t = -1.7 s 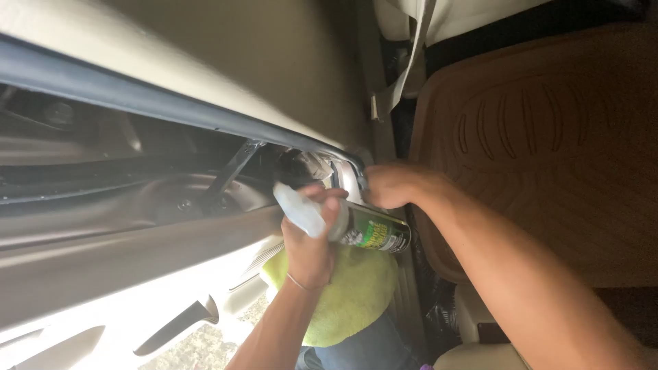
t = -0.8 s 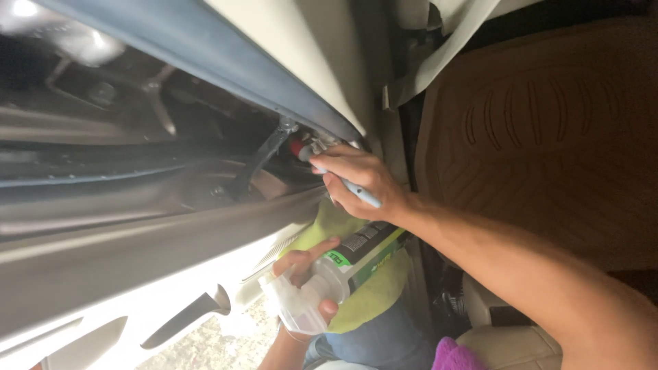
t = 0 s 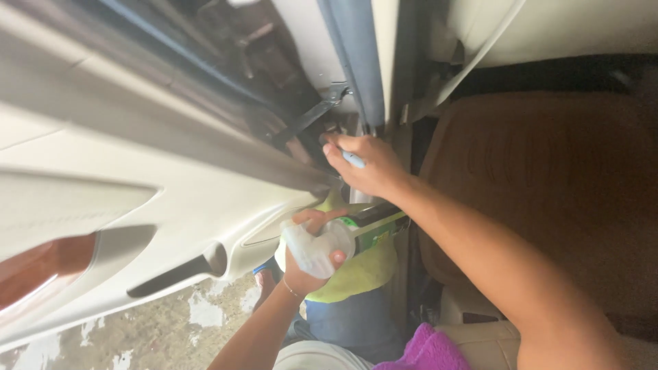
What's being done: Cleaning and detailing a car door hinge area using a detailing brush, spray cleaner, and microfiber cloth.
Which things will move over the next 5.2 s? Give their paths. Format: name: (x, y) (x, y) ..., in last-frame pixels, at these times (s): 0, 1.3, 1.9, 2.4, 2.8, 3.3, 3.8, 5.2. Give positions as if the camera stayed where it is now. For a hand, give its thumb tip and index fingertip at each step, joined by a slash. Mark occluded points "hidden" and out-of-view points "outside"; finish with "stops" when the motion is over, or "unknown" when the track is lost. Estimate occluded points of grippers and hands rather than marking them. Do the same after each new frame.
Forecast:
spray bottle with green and black label: (347, 236) (344, 239) (349, 235) (347, 237) (345, 237) (345, 233) (343, 232) (390, 199)
blue detailing brush with red collar: (342, 153) (358, 153) (357, 167) (373, 166) (355, 166) (357, 171) (341, 171) (387, 148)
left hand: (342, 253)/(318, 213) (340, 255)/(333, 225) (338, 257)/(312, 223) (337, 256)/(327, 220) (339, 256)/(312, 232) (337, 254)/(311, 228) (334, 253)/(309, 228) (400, 184)/(363, 169)
right hand: (330, 147)/(327, 143) (351, 143)/(343, 149) (350, 164)/(347, 161) (371, 172)/(362, 167) (356, 172)/(346, 155) (357, 174)/(348, 181) (343, 177)/(347, 179) (396, 144)/(411, 167)

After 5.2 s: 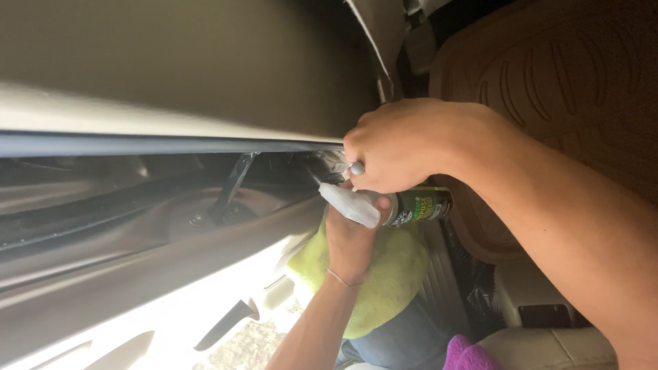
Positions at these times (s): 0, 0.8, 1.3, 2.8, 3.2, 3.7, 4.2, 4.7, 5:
spray bottle with green and black label: (393, 208) (361, 300) (360, 298) (361, 292) stops
blue detailing brush with red collar: (354, 170) (330, 189) (330, 198) (310, 202) (313, 196) (309, 194) (316, 184) (336, 176) (320, 179)
left hand: (394, 192)/(355, 179) (350, 327)/(323, 274) (352, 326)/(334, 268) (348, 316)/(331, 262) (349, 316)/(332, 261) (351, 319)/(334, 262) stops
right hand: (362, 161)/(391, 181) (330, 198)/(312, 182) (338, 207)/(330, 205) (320, 204)/(295, 195) (308, 199)/(303, 178) (302, 196)/(313, 189) (302, 188)/(305, 183) (340, 197)/(339, 190) (325, 194)/(301, 183)

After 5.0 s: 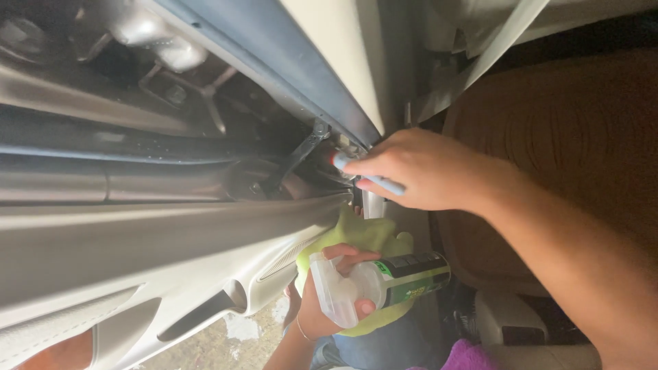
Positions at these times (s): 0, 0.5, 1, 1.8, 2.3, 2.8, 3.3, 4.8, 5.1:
blue detailing brush with red collar: (362, 173) (340, 185) (360, 188) (381, 161) (367, 166) (338, 176) (355, 171) (359, 165) (364, 166)
right hand: (366, 186)/(341, 173) (343, 191)/(335, 188) (358, 190)/(389, 198) (378, 162)/(388, 169) (394, 156)/(384, 169) (338, 181)/(342, 182) (345, 176)/(337, 161) (352, 170)/(343, 172) (359, 164)/(348, 168)

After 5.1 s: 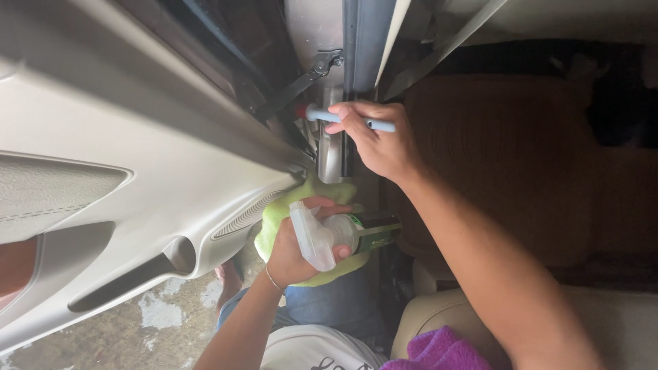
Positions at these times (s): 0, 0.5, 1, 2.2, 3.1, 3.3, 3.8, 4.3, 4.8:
blue detailing brush with red collar: (344, 119) (362, 131) (352, 145) (362, 128) (341, 163) (350, 148) (339, 156) (333, 170) (343, 151)
left hand: (351, 249)/(333, 202) (349, 250)/(331, 203) (352, 252)/(334, 204) (358, 227)/(347, 201) (353, 266)/(345, 214) stops
right hand: (340, 117)/(329, 120) (360, 127)/(343, 132) (352, 137)/(343, 148) (367, 120)/(357, 127) (335, 165)/(345, 169) (346, 145)/(349, 157) (332, 148)/(345, 162) (329, 172)/(344, 182) (333, 147)/(349, 159)

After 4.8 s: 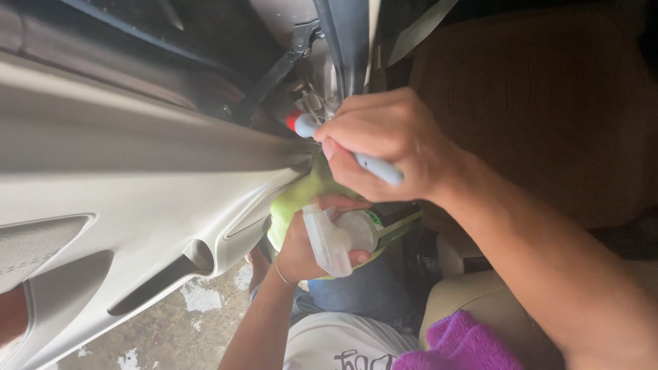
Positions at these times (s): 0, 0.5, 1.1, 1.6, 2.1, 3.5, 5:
spray bottle with green and black label: (361, 231) (359, 233) (363, 224) (363, 225) (365, 236) (359, 238) (341, 237)
blue detailing brush with red collar: (337, 145) (339, 148) (348, 136) (350, 131) (339, 145) (339, 157) (376, 223)
left hand: (366, 260)/(354, 204) (369, 258)/(355, 203) (359, 239)/(353, 194) (356, 220)/(347, 192) (351, 226)/(347, 196) (352, 263)/(350, 199) (354, 257)/(354, 201)
right hand: (325, 143)/(346, 153) (327, 143)/(342, 162) (336, 116)/(377, 141) (334, 114)/(381, 137) (322, 139)/(364, 150) (333, 159)/(332, 156) (379, 236)/(355, 200)

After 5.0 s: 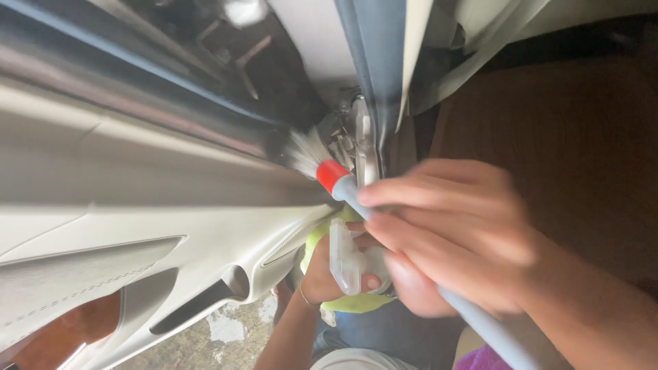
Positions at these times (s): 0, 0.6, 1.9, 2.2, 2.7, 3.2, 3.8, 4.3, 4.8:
spray bottle with green and black label: (368, 265) (389, 275) (379, 256) (379, 246) (364, 254) (370, 255) (378, 257) (383, 258) (388, 256)
blue detailing brush with red collar: (401, 245) (397, 203) (348, 200) (394, 197) (349, 215) (336, 225) (358, 194) (379, 177) (375, 168)
left hand: (380, 285)/(381, 232) (380, 284)/(379, 235) (406, 264)/(384, 235) (398, 259)/(377, 215) (397, 261)/(376, 222) (398, 267)/(379, 221) (394, 278)/(376, 225) (394, 286)/(378, 231) (396, 287)/(379, 231)
right hand: (403, 254)/(384, 225) (393, 198)/(393, 200) (349, 201)/(350, 198) (376, 193)/(390, 196) (343, 225)/(336, 207) (329, 234)/(312, 208) (347, 198)/(340, 191) (370, 178)/(373, 184) (371, 166)/(373, 178)

